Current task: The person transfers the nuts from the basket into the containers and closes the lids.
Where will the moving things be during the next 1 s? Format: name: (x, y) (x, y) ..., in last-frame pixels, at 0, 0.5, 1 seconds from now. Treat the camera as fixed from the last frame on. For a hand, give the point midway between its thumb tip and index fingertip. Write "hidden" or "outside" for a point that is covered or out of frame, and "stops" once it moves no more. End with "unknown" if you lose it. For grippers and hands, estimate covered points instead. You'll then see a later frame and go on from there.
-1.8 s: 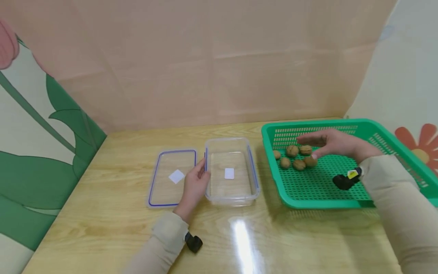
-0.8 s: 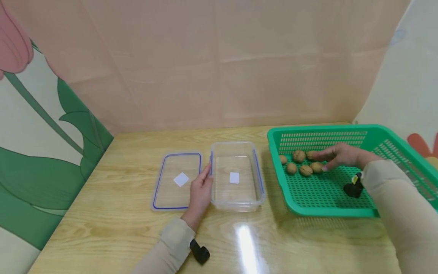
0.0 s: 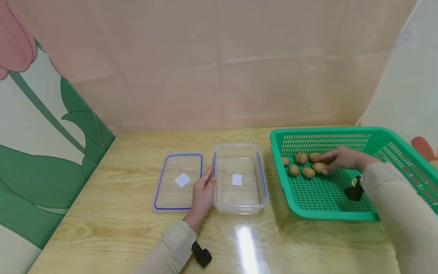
light brown walnut: (319, 167) (313, 156) (299, 145)
right hand: (326, 167) (321, 155) (307, 145)

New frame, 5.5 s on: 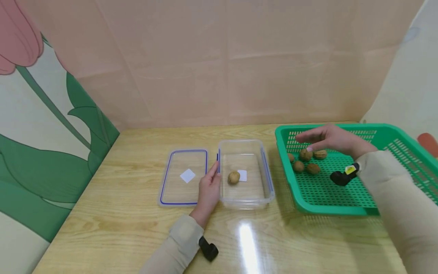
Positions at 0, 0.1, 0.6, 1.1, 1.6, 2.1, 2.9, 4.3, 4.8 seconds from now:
light brown walnut: (313, 168) (313, 168) (313, 168) (313, 168) (313, 169) (314, 168) (312, 153) (275, 142) (259, 150)
right hand: (310, 145) (313, 147) (320, 157) (320, 166) (320, 169) (320, 166) (320, 152) (282, 141) (267, 148)

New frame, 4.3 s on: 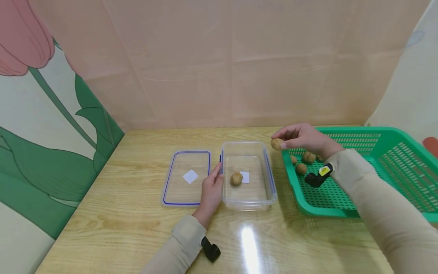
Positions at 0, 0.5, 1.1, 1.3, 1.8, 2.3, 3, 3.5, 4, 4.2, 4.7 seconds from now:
light brown walnut: (277, 144) (262, 151) (245, 161) (242, 165) (240, 179) (239, 190) stops
right hand: (284, 143) (270, 149) (252, 160) (249, 164) (246, 180) (246, 192) (244, 188) (249, 169) (268, 152) (280, 149) (306, 148)

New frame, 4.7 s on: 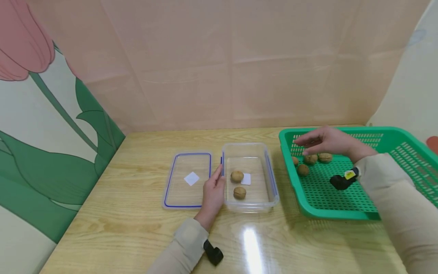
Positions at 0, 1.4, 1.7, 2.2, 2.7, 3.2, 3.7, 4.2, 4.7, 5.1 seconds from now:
light brown walnut: (325, 158) (325, 158) (325, 158) (322, 158) (322, 160) (325, 150) (329, 140) (326, 131) (311, 128) (298, 128)
right hand: (307, 149) (330, 153) (329, 154) (327, 158) (326, 160) (331, 150) (337, 139) (334, 130) (319, 127) (305, 126)

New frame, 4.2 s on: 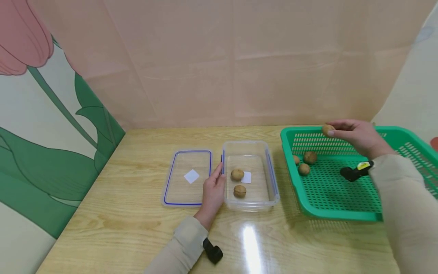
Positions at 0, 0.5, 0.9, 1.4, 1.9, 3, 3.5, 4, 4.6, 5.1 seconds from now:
light brown walnut: (328, 130) (314, 127) (300, 126) (283, 127) (263, 131) (236, 150) (234, 159) (234, 164) stops
right hand: (336, 129) (321, 126) (307, 125) (291, 126) (269, 130) (241, 149) (240, 159) (241, 164) (240, 156) (252, 142)

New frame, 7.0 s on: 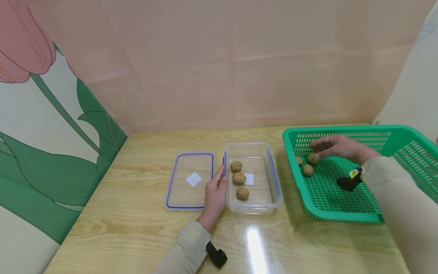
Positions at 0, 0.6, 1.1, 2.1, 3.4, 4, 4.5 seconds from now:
light brown walnut: (313, 158) (315, 161) (314, 159) (311, 140) (270, 136) (249, 147) (242, 157)
right hand: (321, 152) (319, 161) (319, 160) (317, 139) (277, 134) (255, 147) (247, 157)

